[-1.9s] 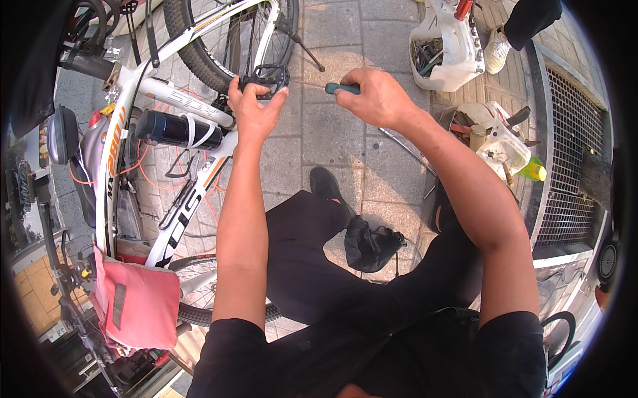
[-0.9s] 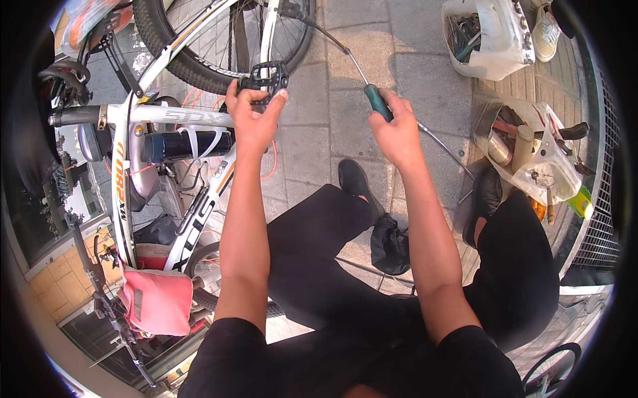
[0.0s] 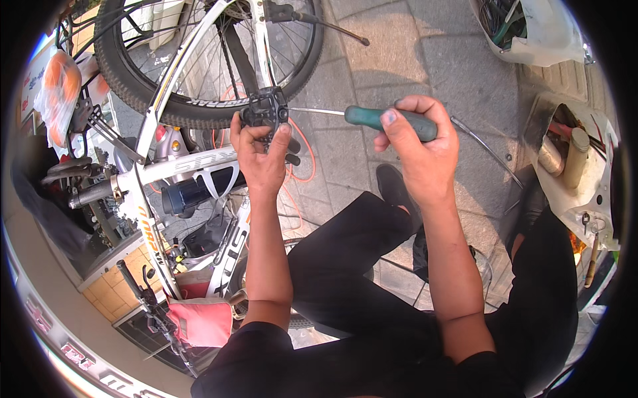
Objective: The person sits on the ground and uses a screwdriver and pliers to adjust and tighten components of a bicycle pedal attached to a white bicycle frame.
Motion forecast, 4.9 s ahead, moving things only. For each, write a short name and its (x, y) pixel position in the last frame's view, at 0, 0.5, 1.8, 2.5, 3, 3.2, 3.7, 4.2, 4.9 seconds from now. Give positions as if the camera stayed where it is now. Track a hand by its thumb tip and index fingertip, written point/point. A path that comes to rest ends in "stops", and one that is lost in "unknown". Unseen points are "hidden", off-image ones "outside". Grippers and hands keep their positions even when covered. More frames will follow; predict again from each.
green-handled screwdriver: (355, 115) (349, 117) (373, 84) (348, 137) (351, 134) (349, 133) (349, 129) (350, 128) (348, 123)
right hand: (386, 115)/(398, 107) (379, 120)/(387, 110) (414, 109)/(405, 92) (356, 148)/(358, 138) (358, 145)/(361, 137) (358, 147)/(362, 141) (359, 143)/(362, 125) (359, 141)/(363, 124) (354, 134)/(359, 121)

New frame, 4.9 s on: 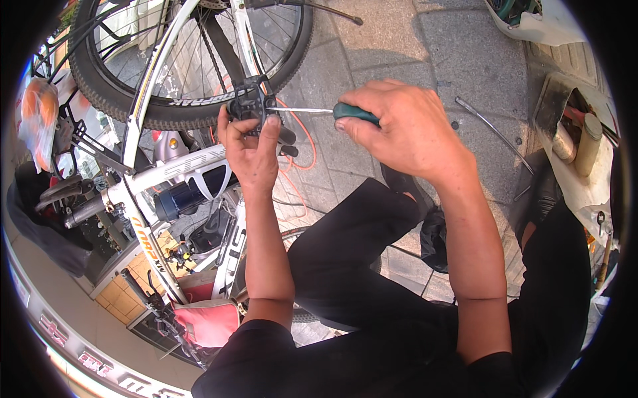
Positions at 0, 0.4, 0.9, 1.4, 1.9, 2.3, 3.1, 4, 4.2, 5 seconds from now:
green-handled screwdriver: (342, 110) (341, 102) (339, 98) (340, 99) (338, 126) (340, 129) (346, 129) (346, 131) (343, 123) (345, 133)
left hand: (270, 121)/(257, 123) (273, 121)/(256, 121) (274, 117)/(256, 118) (277, 117)/(258, 117) (276, 116)/(258, 117) (276, 116)/(257, 118) (275, 120)/(256, 120) (281, 116)/(261, 116) stops
right hand: (350, 123)/(355, 107) (351, 115)/(355, 101) (340, 100)/(352, 100) (349, 105)/(364, 100) (342, 123)/(363, 145) (347, 133)/(359, 142) (349, 133)/(358, 141) (349, 138)/(358, 142) (347, 131)/(356, 129) (347, 141)/(357, 139)

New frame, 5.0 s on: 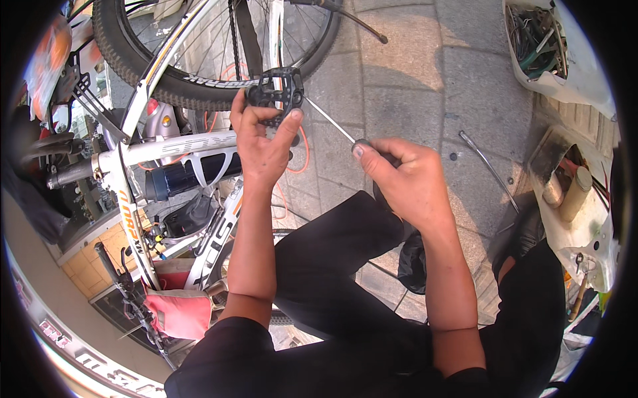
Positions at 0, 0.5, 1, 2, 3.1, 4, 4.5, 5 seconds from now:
green-handled screwdriver: (359, 146) (356, 138) (360, 141) (357, 135) (362, 131) (359, 131) (350, 147) (389, 146)
right hand: (360, 155)/(367, 154) (360, 146)/(374, 137) (364, 148)/(371, 146) (360, 145)/(363, 123) (367, 146)/(369, 119) (364, 134)/(363, 139) (352, 147)/(346, 143) (383, 152)/(390, 143)

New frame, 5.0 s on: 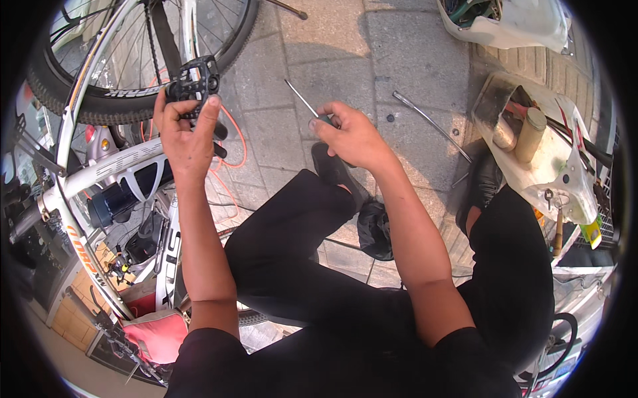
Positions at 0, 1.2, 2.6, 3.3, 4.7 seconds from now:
green-handled screwdriver: (319, 117) (381, 187) stops
T-handle socket wrench: (437, 126) (437, 126) (358, 84) (358, 76) (423, 135)
black bicycle pedal: (195, 82) (196, 76) (206, 77) stops
left hand: (214, 101)/(196, 103) (208, 92)/(198, 98) (230, 92)/(208, 97) stops
right hand: (314, 126)/(322, 115) (402, 130)/(407, 128) (309, 86)/(310, 72) (308, 82)/(310, 69) (411, 103)/(417, 104)

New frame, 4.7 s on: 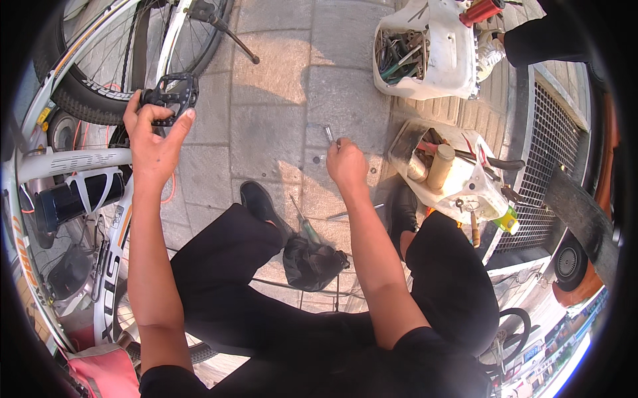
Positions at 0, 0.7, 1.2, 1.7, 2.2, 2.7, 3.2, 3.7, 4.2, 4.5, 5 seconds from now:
blue and yellow needle-nose pliers: (508, 192) (508, 192) (510, 192) (512, 192) (515, 193) (515, 184) (551, 191) (452, 240) (381, 210) (360, 179) (286, 87)
black bicycle pedal: (173, 96) (174, 93) (173, 90) (187, 81) (184, 84) (175, 87) (176, 84) (187, 85) stops
left hand: (187, 115)/(167, 115) (186, 110)/(167, 110) (189, 97)/(170, 97) (206, 97)/(183, 93) (202, 98)/(180, 97) (192, 98)/(172, 95) (193, 98)/(174, 97) (206, 101)/(184, 98) stops
right hand: (335, 146)/(340, 147) (302, 69)/(308, 71) (523, 77)/(523, 72) (516, 197)/(515, 180) (526, 197)/(524, 183) (523, 185)/(519, 173) (570, 191)/(568, 176) (477, 210)/(450, 221) (366, 209)/(358, 210) (348, 183)/(329, 182) (318, 124)/(300, 89)

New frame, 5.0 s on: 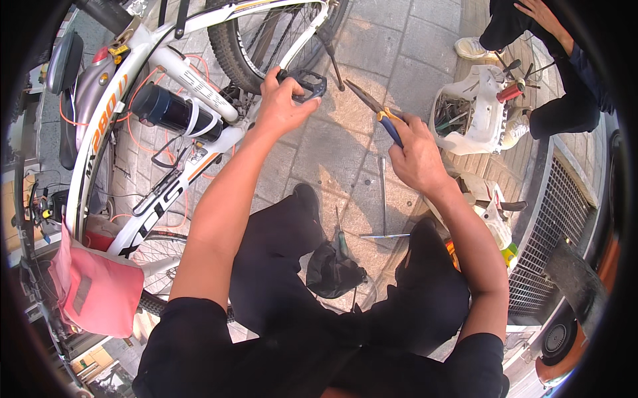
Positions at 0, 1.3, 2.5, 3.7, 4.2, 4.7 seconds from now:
blue and yellow needle-nose pliers: (384, 114) (356, 118) (358, 120) (356, 115) stops
left hand: (316, 103)/(297, 94) (307, 105)/(289, 97) stops
right hand: (399, 145)/(393, 119) (374, 145)/(370, 121) (377, 140)/(359, 138) (375, 141)/(371, 121) stops

